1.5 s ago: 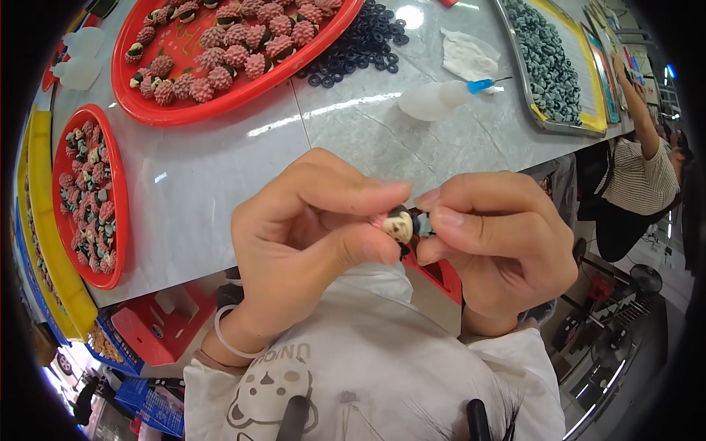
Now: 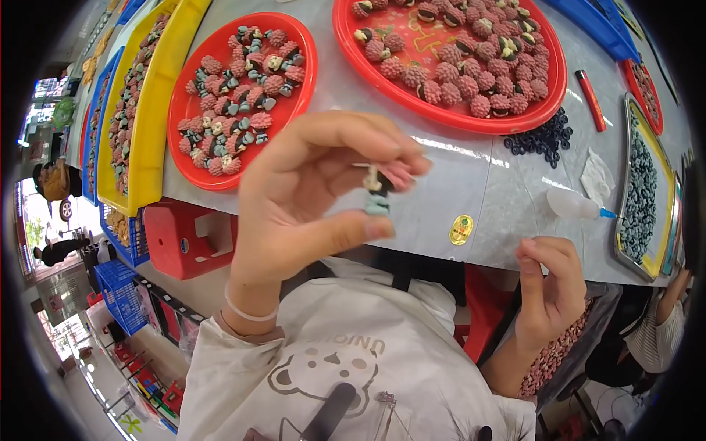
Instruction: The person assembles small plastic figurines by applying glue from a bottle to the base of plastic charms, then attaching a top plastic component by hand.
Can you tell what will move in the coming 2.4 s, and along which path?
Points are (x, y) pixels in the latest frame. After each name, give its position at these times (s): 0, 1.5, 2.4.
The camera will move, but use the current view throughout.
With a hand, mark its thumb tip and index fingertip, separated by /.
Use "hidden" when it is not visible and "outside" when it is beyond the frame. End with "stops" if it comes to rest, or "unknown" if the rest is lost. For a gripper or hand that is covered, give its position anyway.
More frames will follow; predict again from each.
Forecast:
small plastic figurine with pink hat and blue-grey body: (383, 185) (485, 266) (482, 265)
left hand: (387, 238)/(377, 148) (474, 279)/(503, 230) (483, 287)/(502, 250)
right hand: (529, 255)/(532, 243) (500, 272)/(521, 238) (510, 272)/(527, 226)

